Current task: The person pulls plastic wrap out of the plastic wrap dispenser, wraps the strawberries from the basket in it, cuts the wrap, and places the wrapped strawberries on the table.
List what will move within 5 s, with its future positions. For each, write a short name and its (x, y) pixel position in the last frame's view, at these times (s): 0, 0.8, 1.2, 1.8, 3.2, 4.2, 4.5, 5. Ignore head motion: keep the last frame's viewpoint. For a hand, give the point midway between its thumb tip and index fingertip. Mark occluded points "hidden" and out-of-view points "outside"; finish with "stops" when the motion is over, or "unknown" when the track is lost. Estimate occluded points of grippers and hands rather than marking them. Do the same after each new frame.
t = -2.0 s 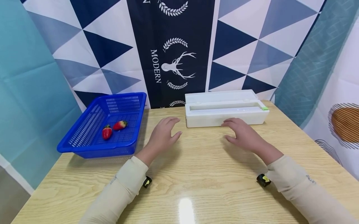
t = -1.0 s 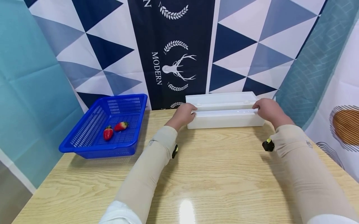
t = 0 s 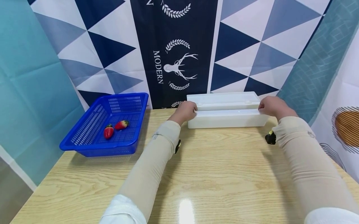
clear plastic wrap sheet: hidden (229, 108) (229, 108) (228, 107) (227, 101) (227, 96) (227, 95) (226, 92)
left hand: (202, 113) (204, 110) (203, 111) (202, 106) (198, 96) (199, 85) (199, 83) (197, 80)
right hand: (266, 110) (265, 105) (265, 104) (263, 105) (267, 93) (271, 83) (271, 80) (270, 76)

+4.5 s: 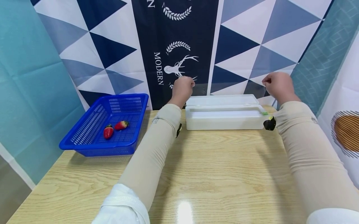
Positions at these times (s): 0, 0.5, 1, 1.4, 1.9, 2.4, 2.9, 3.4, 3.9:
clear plastic wrap sheet: (227, 97) (226, 94) (224, 93) (222, 91) (220, 89) (221, 88) (221, 84) (222, 82) (224, 79)
left hand: (199, 85) (197, 81) (193, 77) (191, 74) (191, 70) (191, 66) (191, 61) (191, 56) (191, 51)
right hand: (271, 83) (270, 79) (269, 75) (269, 71) (269, 67) (272, 63) (275, 56) (278, 50) (281, 45)

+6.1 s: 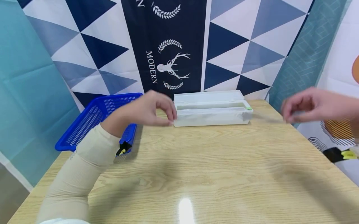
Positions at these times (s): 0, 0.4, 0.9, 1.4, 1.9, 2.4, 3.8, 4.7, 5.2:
clear plastic wrap sheet: (221, 116) (215, 137) (216, 142) stops
left hand: (177, 123) (180, 165) (184, 178) (183, 186) (177, 185) (161, 147) (135, 110) (126, 121) (126, 124)
right hand: (291, 119) (274, 167) (274, 177) (269, 178) (247, 166) (234, 157) (234, 156) (233, 156) (231, 152)

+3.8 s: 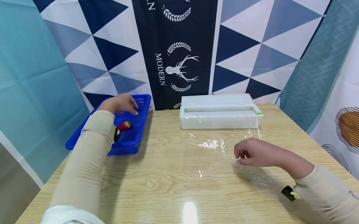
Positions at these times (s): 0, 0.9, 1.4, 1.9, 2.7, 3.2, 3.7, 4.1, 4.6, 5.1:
red strawberry with pale top and green leaves: (125, 126) (126, 124) (126, 123) (124, 114) (124, 100) (133, 101) (152, 110) (172, 125) (193, 144) (213, 160)
left hand: (143, 111) (134, 122) (134, 125) (133, 113) (135, 98) (142, 102) (162, 113) (181, 128) (201, 147) (220, 163)

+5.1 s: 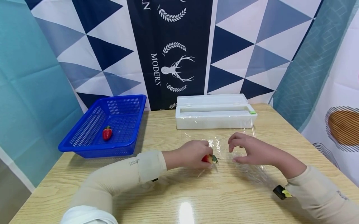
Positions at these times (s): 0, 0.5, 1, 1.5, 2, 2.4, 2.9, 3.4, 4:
red strawberry with pale top and green leaves: (209, 159) (222, 160) (224, 159) (224, 161) stops
left hand: (215, 163) (227, 164) (229, 163) (230, 163) (201, 180) (187, 179) (189, 181) (189, 174) (188, 163)
right hand: (238, 157) (238, 157) (239, 157) (240, 157) (259, 180) (273, 185) (272, 180) (272, 177) (270, 164)

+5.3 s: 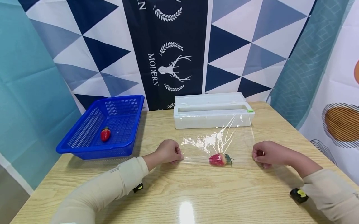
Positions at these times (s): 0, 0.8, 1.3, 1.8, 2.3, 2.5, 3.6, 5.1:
clear plastic wrap sheet: (216, 141) (216, 141) (216, 141) (216, 141) (216, 138) (216, 138) (216, 135) (215, 130)
red strawberry with pale top and green leaves: (219, 160) (219, 160) (219, 160) (219, 160) (219, 161) (219, 161) (219, 152) (216, 143)
left hand: (187, 158) (182, 158) (188, 160) (189, 156) (219, 163) (219, 163) (219, 150) (216, 144)
right hand: (261, 161) (266, 162) (263, 162) (258, 158) (234, 163) (234, 163) (230, 150) (228, 144)

